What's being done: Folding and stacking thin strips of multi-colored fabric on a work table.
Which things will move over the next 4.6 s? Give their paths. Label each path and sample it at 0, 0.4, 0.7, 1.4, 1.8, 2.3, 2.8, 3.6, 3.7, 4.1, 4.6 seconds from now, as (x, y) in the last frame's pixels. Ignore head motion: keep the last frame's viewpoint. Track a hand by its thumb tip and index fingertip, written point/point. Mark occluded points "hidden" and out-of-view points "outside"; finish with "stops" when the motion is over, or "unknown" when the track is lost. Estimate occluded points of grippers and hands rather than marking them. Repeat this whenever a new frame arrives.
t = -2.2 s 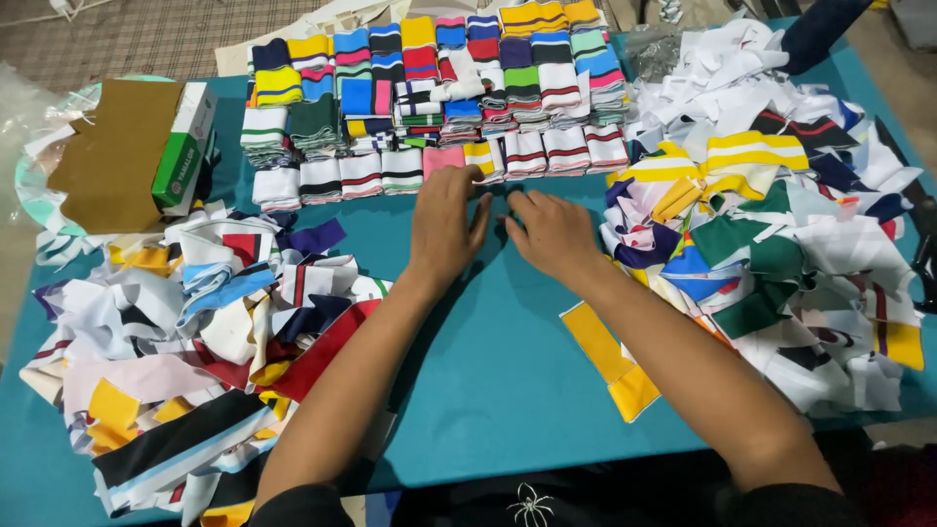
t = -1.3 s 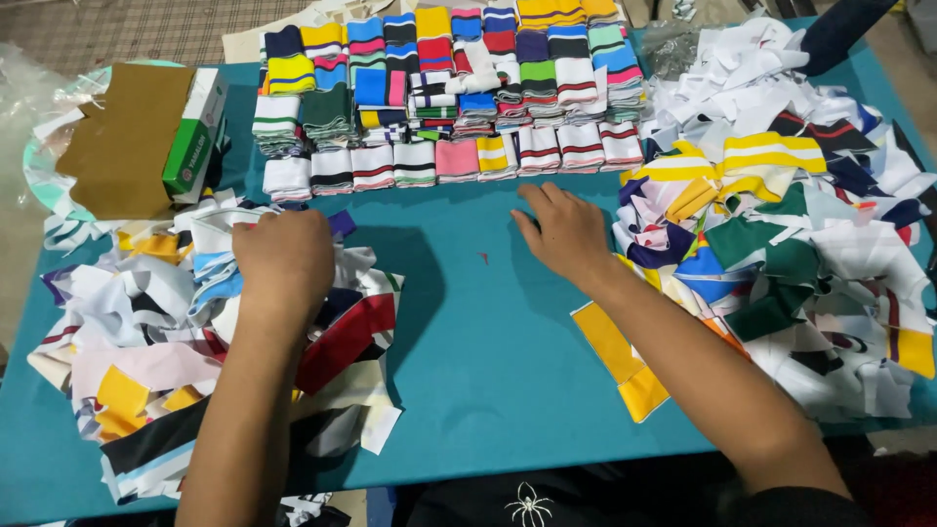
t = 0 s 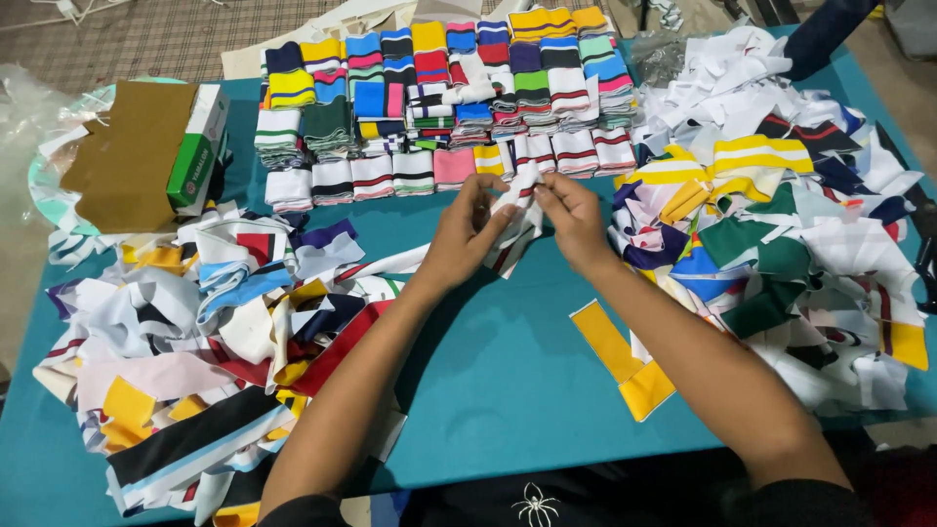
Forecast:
white fabric strip with a red and black stripe: (514, 217) (502, 202) (480, 212) (495, 228) (506, 231) (490, 235) (524, 214) (487, 290) (486, 289) (463, 270) (475, 326)
left hand: (511, 209)/(506, 188) (486, 211)/(484, 219) (444, 222)/(463, 182) (476, 230)/(523, 187) (502, 256)/(532, 150) (497, 259)/(482, 235) (480, 329)/(504, 327) (508, 211)/(513, 205) (498, 180)/(495, 176) (450, 146)/(451, 150) (492, 190)/(493, 209)
right hand: (535, 187)/(526, 193) (568, 180)/(568, 157) (548, 209)/(537, 207) (517, 221)/(527, 216) (496, 225)/(496, 201) (517, 206)/(509, 215) (594, 128)/(585, 88) (535, 176)/(498, 173) (540, 205)/(520, 202) (490, 336)/(486, 333) (511, 214)/(510, 177)

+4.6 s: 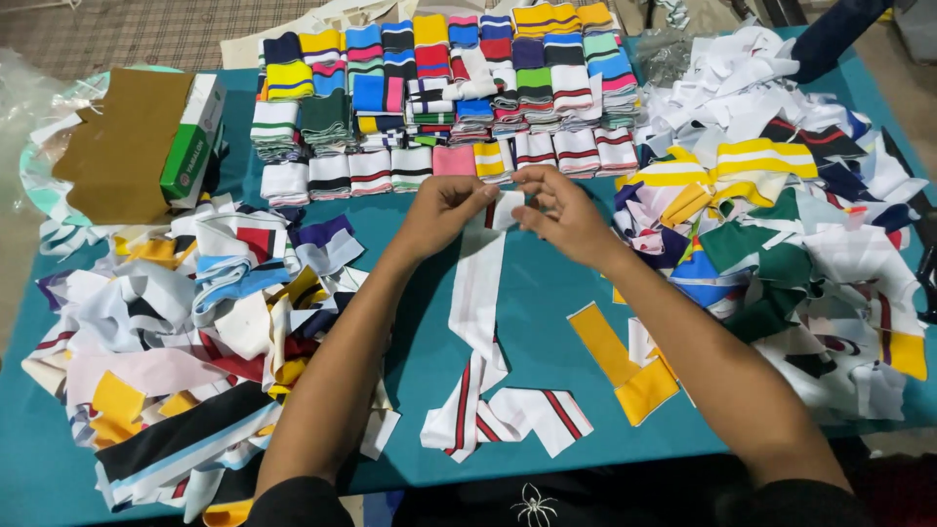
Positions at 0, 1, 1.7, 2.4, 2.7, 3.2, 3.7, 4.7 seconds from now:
white fabric strip with a red and black stripe: (477, 325) (478, 325) (478, 324) (479, 317) (479, 317) (480, 317) (482, 322) (502, 322)
left hand: (497, 188)/(497, 207) (503, 200)/(500, 218) (506, 209)/(507, 207) (505, 204)/(504, 205) (505, 206)/(503, 207) (506, 208)/(504, 205) (478, 197)/(500, 199) (502, 205)/(502, 200)
right hand: (516, 213)/(515, 175) (524, 194)/(517, 207) (518, 199)/(509, 207) (514, 203)/(508, 203) (514, 198)/(512, 207) (514, 202)/(510, 203) (533, 203)/(515, 203) (513, 201)/(509, 198)

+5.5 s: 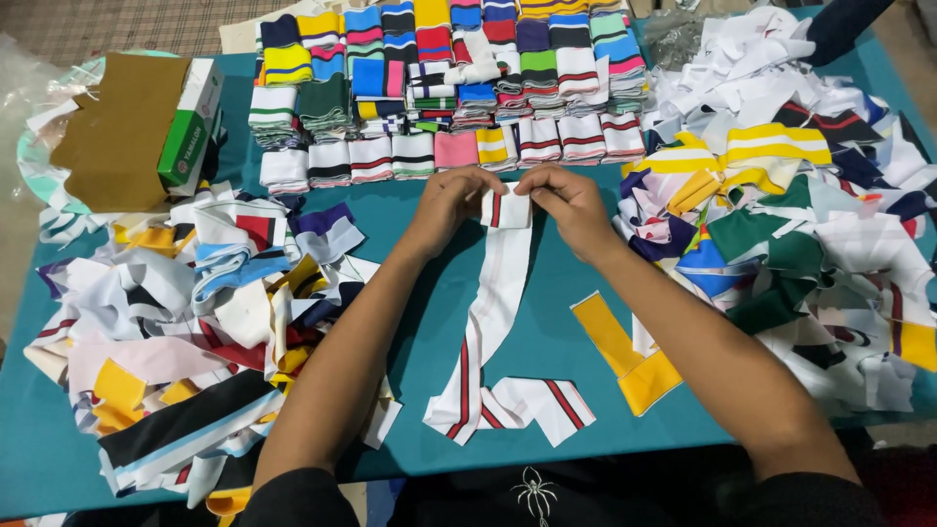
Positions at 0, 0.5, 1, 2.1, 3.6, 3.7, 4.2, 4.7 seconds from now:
white fabric strip with a red and black stripe: (492, 310) (489, 307) (491, 306) (487, 288) (491, 279) (491, 279) (481, 295) (495, 271)
left hand: (480, 180)/(504, 184) (515, 202)/(512, 179) (512, 190)/(510, 188) (509, 182)/(513, 176) (516, 196)/(514, 179) (513, 193)/(512, 178) (507, 200)/(511, 189) (521, 210)/(523, 172)
right hand: (533, 188)/(517, 188) (522, 190)/(514, 182) (518, 191)/(510, 188) (523, 186)/(515, 175) (518, 182)/(512, 177) (519, 182)/(515, 176) (535, 192)/(516, 182) (546, 155)/(541, 152)

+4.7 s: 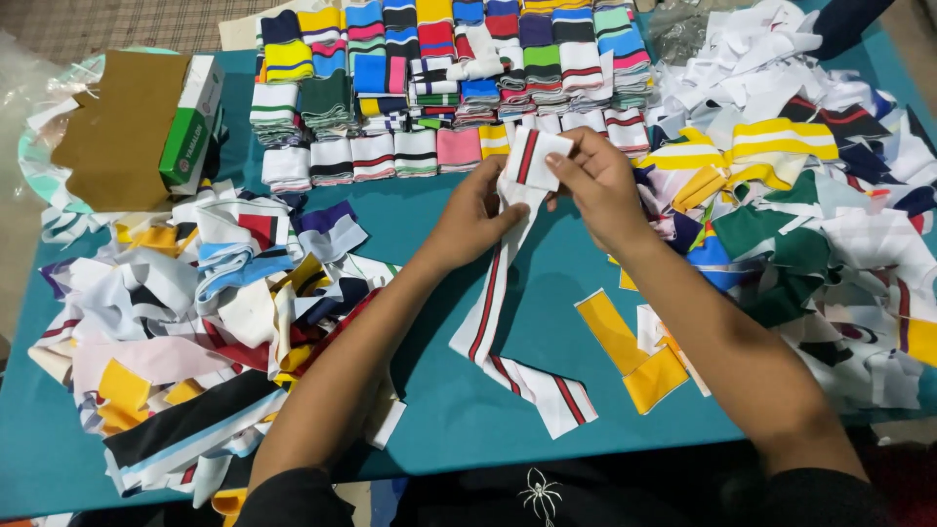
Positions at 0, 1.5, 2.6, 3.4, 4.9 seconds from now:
white fabric strip with a red and black stripe: (496, 271) (516, 284) (515, 293) (512, 286) (519, 285)
left hand: (523, 209)/(524, 170) (507, 179)/(507, 174) (510, 191)/(510, 178) (504, 182)/(508, 180) (510, 197)/(506, 173)
right hand: (547, 153)/(543, 150) (518, 173)/(510, 171) (527, 176)/(515, 160) (511, 191)/(502, 187) (522, 181)/(516, 175)

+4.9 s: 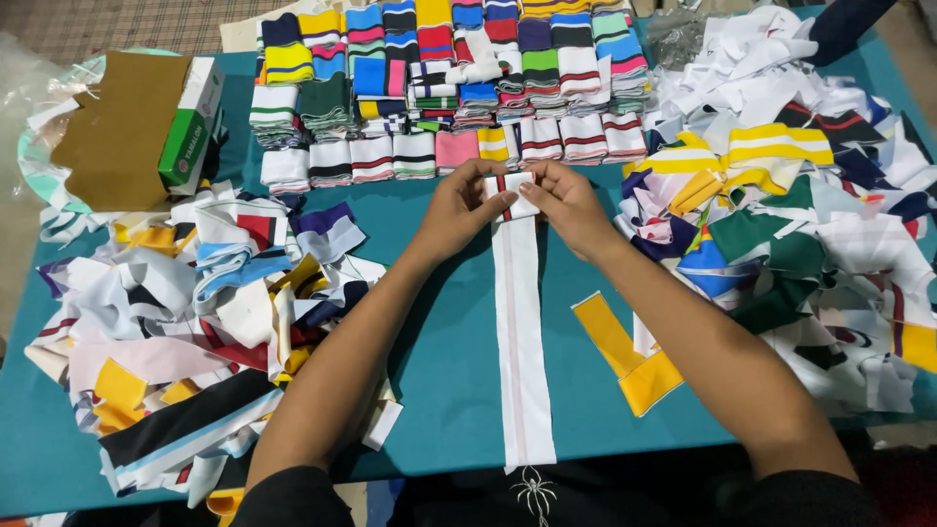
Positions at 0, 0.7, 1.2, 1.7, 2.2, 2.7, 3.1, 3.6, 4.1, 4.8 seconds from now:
white fabric strip with a red and black stripe: (517, 285) (516, 277) (514, 285) (514, 278) (518, 271) (516, 262) (514, 268) (513, 266) (514, 249) (512, 244)
left hand: (509, 198)/(505, 174) (510, 188)/(509, 184) (492, 194)/(506, 184) (506, 197)/(504, 181) (514, 199)/(512, 171) (516, 196)/(517, 177) (485, 184)/(506, 182) (508, 197)/(507, 182) (511, 187)/(509, 183) (491, 178)/(509, 180)
right hand: (521, 182)/(515, 176) (512, 190)/(503, 174) (524, 190)/(517, 178) (527, 183)/(512, 163) (523, 179)/(515, 175) (516, 187)/(508, 174) (532, 189)/(516, 176) (514, 186)/(505, 155) (521, 181)/(516, 170) (534, 187)/(518, 174)

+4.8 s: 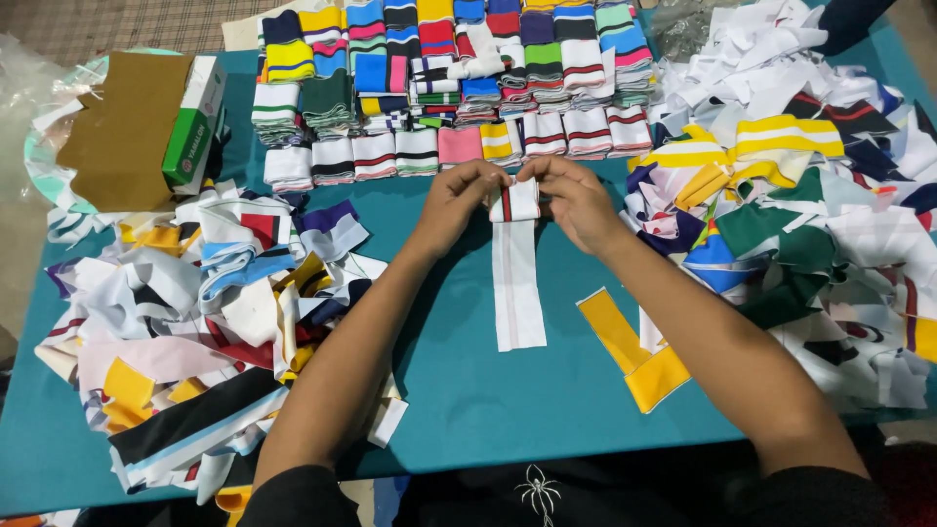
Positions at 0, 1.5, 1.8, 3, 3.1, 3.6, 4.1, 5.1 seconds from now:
white fabric strip with a red and black stripe: (515, 242) (513, 222) (513, 213) (515, 199) (516, 198) (512, 188) (524, 192) (511, 188)
left hand: (494, 175)/(512, 177) (486, 178)/(516, 170) (510, 188)/(511, 161) (506, 189)/(513, 170) (509, 189)/(512, 168) (507, 184)/(506, 170) (511, 187)/(510, 165) (516, 201)/(515, 162)
right hand: (538, 184)/(521, 171) (543, 179)/(525, 167) (522, 185)/(509, 176) (536, 170)/(519, 154) (523, 181)/(512, 166) (516, 185)/(511, 171) (534, 181)/(528, 168) (523, 198)/(520, 185)

